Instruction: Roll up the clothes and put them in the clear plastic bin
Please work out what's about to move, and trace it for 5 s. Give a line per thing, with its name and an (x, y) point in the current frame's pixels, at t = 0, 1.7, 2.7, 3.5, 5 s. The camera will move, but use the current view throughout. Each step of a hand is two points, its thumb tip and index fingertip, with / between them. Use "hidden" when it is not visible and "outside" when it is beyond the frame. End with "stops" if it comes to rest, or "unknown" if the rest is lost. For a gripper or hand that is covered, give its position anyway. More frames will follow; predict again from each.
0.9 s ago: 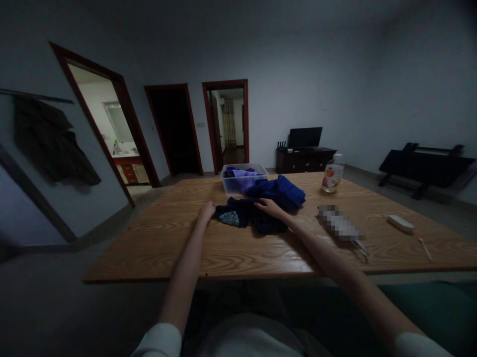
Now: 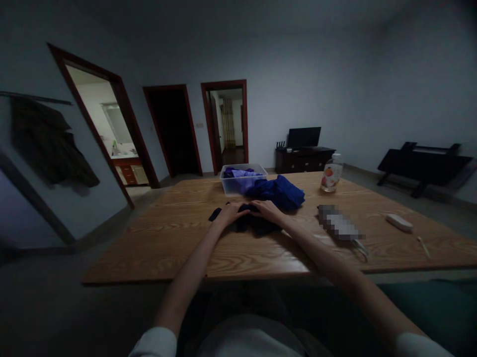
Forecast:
dark navy printed T-shirt: (252, 220) (252, 223) (247, 224) (246, 220) (239, 222)
left hand: (249, 211)/(247, 205) (249, 210)/(249, 203) (249, 209)/(246, 216) (250, 210)/(247, 211) (246, 206)/(248, 208)

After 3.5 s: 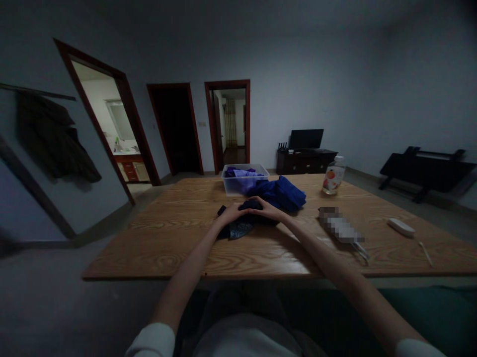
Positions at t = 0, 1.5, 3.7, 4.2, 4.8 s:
left hand: (251, 210)/(248, 211) (246, 206)/(249, 208) (246, 218)/(244, 216) (246, 219)/(245, 214) (250, 202)/(253, 216)
right hand: (252, 212)/(249, 201) (253, 211)/(250, 199) (251, 219)/(249, 210) (253, 221)/(248, 210) (259, 204)/(256, 196)

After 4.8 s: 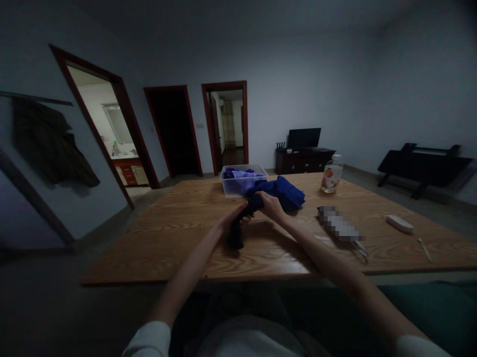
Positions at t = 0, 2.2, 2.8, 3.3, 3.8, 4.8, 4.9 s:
dark navy printed T-shirt: (241, 216) (258, 328) (245, 203) (242, 208) (239, 209) (239, 198) (238, 196)
left hand: (248, 203)/(253, 217) (238, 346)/(235, 322) unknown
right hand: (258, 204)/(255, 196) outside/(257, 337) (245, 201)/(247, 195) (250, 199)/(246, 197) (242, 213)/(240, 203) (245, 210)/(245, 199) (248, 202)/(245, 199)

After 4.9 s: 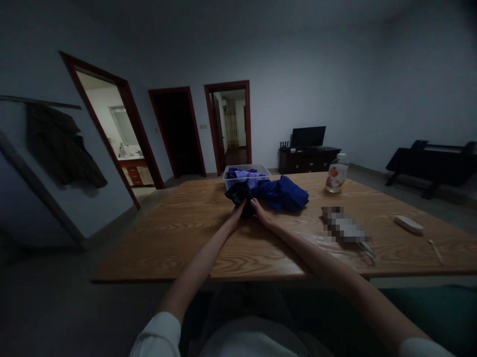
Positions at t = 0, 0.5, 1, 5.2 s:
dark navy printed T-shirt: (241, 196) (240, 197) (242, 184) (243, 172)
royal blue polo shirt with striped trim: (283, 193) (283, 193) (283, 193) (263, 248)
left hand: (245, 199)/(249, 200) (243, 197)/(248, 199) (256, 207)/(259, 213) (246, 202)/(246, 197)
right hand: (251, 202)/(248, 199) (250, 201)/(245, 204) (256, 179)/(256, 188) (261, 196)/(258, 194)

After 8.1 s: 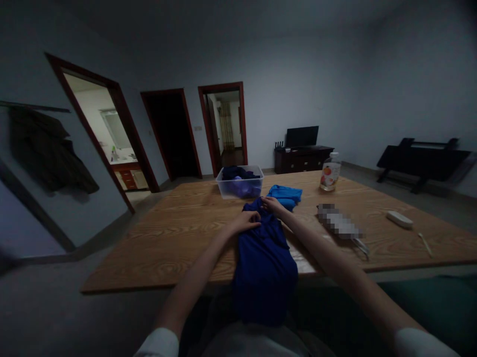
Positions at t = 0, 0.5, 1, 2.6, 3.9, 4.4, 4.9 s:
royal blue polo shirt with striped trim: (263, 258) (256, 240) (257, 254) (241, 252) stops
right hand: (259, 193)/(258, 191) (267, 188)/(267, 185) (258, 207)/(258, 208) (246, 207)/(244, 206) (246, 206)/(244, 200) (246, 206)/(245, 202) (245, 207)/(243, 204)

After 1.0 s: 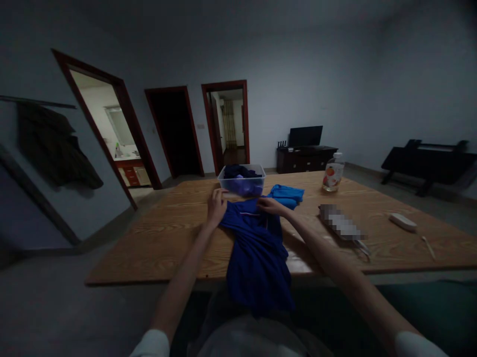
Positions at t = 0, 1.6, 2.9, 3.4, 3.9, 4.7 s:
royal blue polo shirt with striped trim: (256, 252) (241, 250) stops
left hand: (229, 200)/(230, 195) (230, 189)/(231, 196) (242, 201)/(241, 200) (245, 205)/(246, 200) stops
right hand: (259, 206)/(258, 206) (246, 205)/(244, 204) (246, 204)/(245, 198) (246, 204)/(246, 200) (246, 205)/(244, 202) (247, 204)/(245, 204)

